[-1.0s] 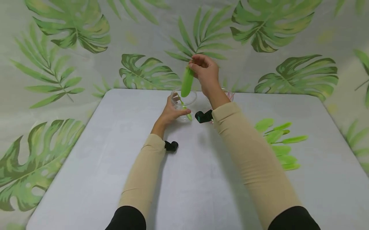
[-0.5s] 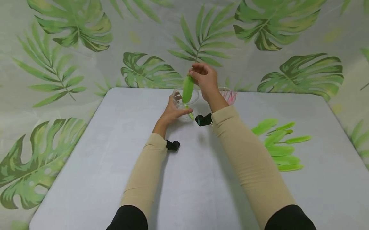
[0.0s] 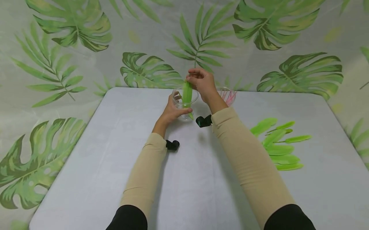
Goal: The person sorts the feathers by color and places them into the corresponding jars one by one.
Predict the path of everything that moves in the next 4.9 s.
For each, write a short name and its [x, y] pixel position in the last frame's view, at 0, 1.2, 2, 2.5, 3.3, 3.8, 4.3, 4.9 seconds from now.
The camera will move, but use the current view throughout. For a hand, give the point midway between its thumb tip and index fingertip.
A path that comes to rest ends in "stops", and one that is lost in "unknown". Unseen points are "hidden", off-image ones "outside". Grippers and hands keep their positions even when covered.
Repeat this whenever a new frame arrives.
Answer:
broad green feather: [264, 126] [264, 126] [264, 126] [264, 126] [257, 128] [269, 108] [264, 107] [238, 95]
right hand: [189, 75] [211, 84] [254, 126] [248, 139] [249, 136] [261, 110] [263, 105] [247, 81]

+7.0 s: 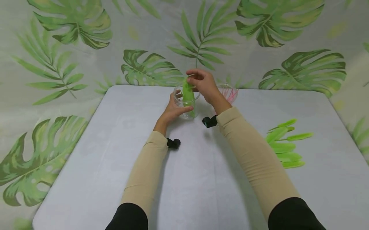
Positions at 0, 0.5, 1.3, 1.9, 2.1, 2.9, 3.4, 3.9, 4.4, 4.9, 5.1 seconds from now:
slender green feather: [287, 124] [287, 124] [287, 124] [287, 124] [287, 124] [287, 124] [280, 125] [288, 111] [296, 97] [260, 79] [238, 74]
right hand: [189, 77] [190, 78] [218, 95] [276, 107] [279, 114] [273, 131] [274, 131] [296, 100] [291, 78] [264, 58] [244, 55]

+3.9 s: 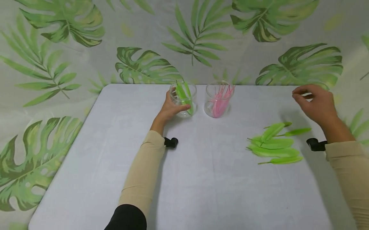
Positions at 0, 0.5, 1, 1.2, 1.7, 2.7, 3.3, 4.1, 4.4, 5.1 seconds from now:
slender green feather: [285, 109] [294, 93] [257, 75] [234, 70] [194, 79] [186, 92] stops
right hand: [293, 96] [289, 74] [260, 54] [240, 50] [199, 60] [186, 75] [184, 76] [214, 90] [252, 99] [268, 132]

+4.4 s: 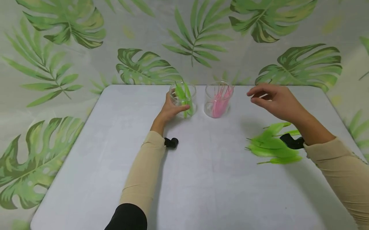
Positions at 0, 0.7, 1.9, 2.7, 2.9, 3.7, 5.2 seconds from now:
wide green feather: [271, 132] [271, 132] [268, 132] [259, 85] [241, 74] [182, 83] [182, 96]
right hand: [251, 99] [267, 132] [263, 134] [261, 78] [242, 63] [188, 63] [183, 79]

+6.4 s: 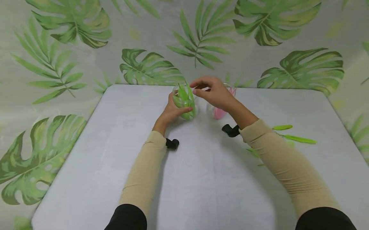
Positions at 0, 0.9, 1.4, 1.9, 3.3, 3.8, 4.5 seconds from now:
small green feather: [283, 128] [283, 128] [283, 128] [283, 128] [283, 113] [283, 115] [254, 88]
right hand: [195, 90] [273, 112] [272, 120] [269, 128] [274, 114] [271, 103] [251, 72]

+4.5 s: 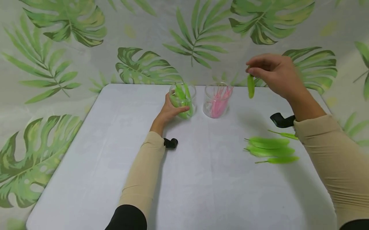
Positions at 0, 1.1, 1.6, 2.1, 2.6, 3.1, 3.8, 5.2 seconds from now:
small green feather: [251, 86] [187, 93] stops
right hand: [247, 71] [188, 78] [186, 81] [186, 83] [186, 84] [198, 82] [254, 110] [271, 132]

